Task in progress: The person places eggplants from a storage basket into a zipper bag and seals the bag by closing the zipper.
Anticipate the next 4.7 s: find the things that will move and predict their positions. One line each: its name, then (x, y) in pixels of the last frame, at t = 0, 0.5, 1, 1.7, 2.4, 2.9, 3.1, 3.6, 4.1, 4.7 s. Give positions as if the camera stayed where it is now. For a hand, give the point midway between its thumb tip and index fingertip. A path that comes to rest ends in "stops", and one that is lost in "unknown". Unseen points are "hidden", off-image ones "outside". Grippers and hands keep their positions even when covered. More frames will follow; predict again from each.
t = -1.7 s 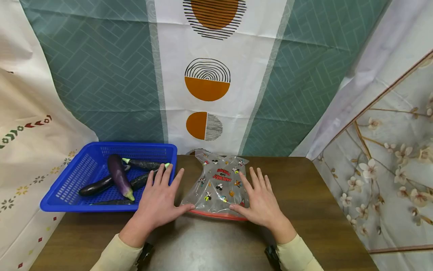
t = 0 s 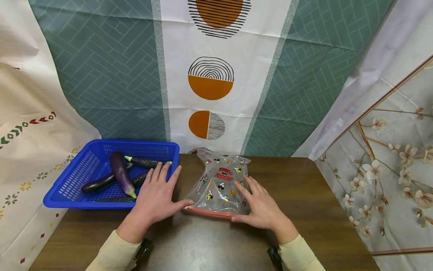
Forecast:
purple eggplant: (122, 174) (122, 174) (122, 174) (122, 174) (122, 174) (122, 174) (122, 174) (122, 174) (132, 166) (131, 168)

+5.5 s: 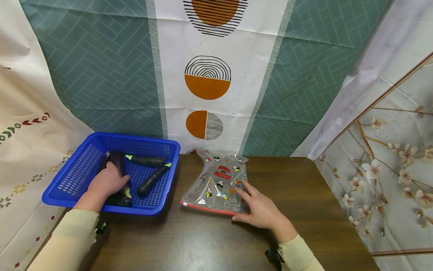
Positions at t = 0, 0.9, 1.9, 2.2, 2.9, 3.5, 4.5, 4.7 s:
purple eggplant: (119, 170) (119, 162) (138, 156) (146, 157) (170, 168) (183, 179) (205, 204) (207, 206)
left hand: (115, 170) (113, 159) (131, 152) (139, 152) (165, 163) (180, 174) (205, 201) (207, 203)

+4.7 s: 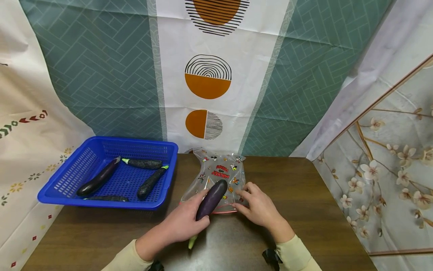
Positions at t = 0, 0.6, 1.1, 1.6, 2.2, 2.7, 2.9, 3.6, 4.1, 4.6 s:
purple eggplant: (208, 206) (211, 212) (211, 212) (212, 213) (213, 220) (211, 220) (210, 218) (208, 213) (208, 210) (208, 209)
left hand: (206, 203) (209, 209) (210, 210) (210, 211) (212, 218) (209, 220) (208, 220) (205, 216) stops

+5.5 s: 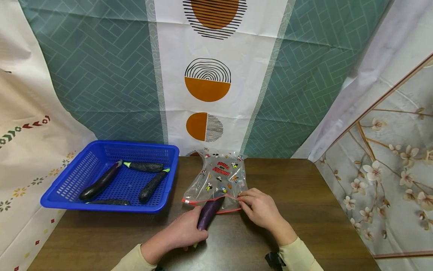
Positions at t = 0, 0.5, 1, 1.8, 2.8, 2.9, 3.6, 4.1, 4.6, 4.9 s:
purple eggplant: (210, 209) (211, 204) (211, 201) (212, 196) (215, 190) (215, 189) (217, 186) (218, 185) stops
left hand: (203, 226) (206, 217) (208, 213) (203, 219) (210, 217) (211, 217) (213, 210) (214, 209) (214, 204) (215, 204)

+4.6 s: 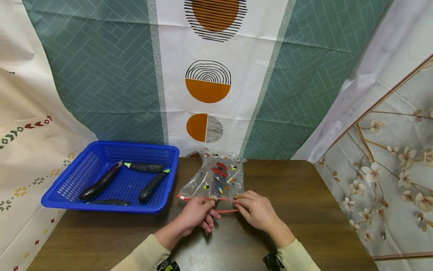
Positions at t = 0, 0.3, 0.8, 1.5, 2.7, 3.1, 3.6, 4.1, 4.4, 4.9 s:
left hand: (214, 204) (215, 205) (215, 204) (217, 204) (217, 207) (208, 196) (193, 182) (169, 164) (160, 161) (155, 168)

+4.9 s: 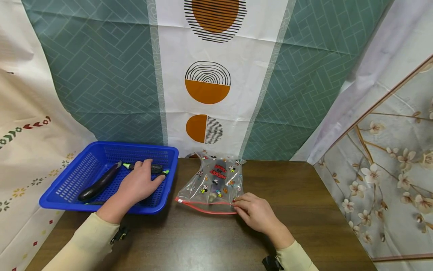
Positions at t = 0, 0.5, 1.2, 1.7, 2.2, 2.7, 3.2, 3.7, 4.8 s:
dark green cucumber: (157, 178) (157, 178) (157, 178) (155, 184) (155, 183) (156, 182) (156, 180) (156, 175) (156, 169)
left hand: (154, 169) (151, 178) (151, 185) (151, 189) (150, 190) (149, 189) (149, 186) (150, 182) (157, 171)

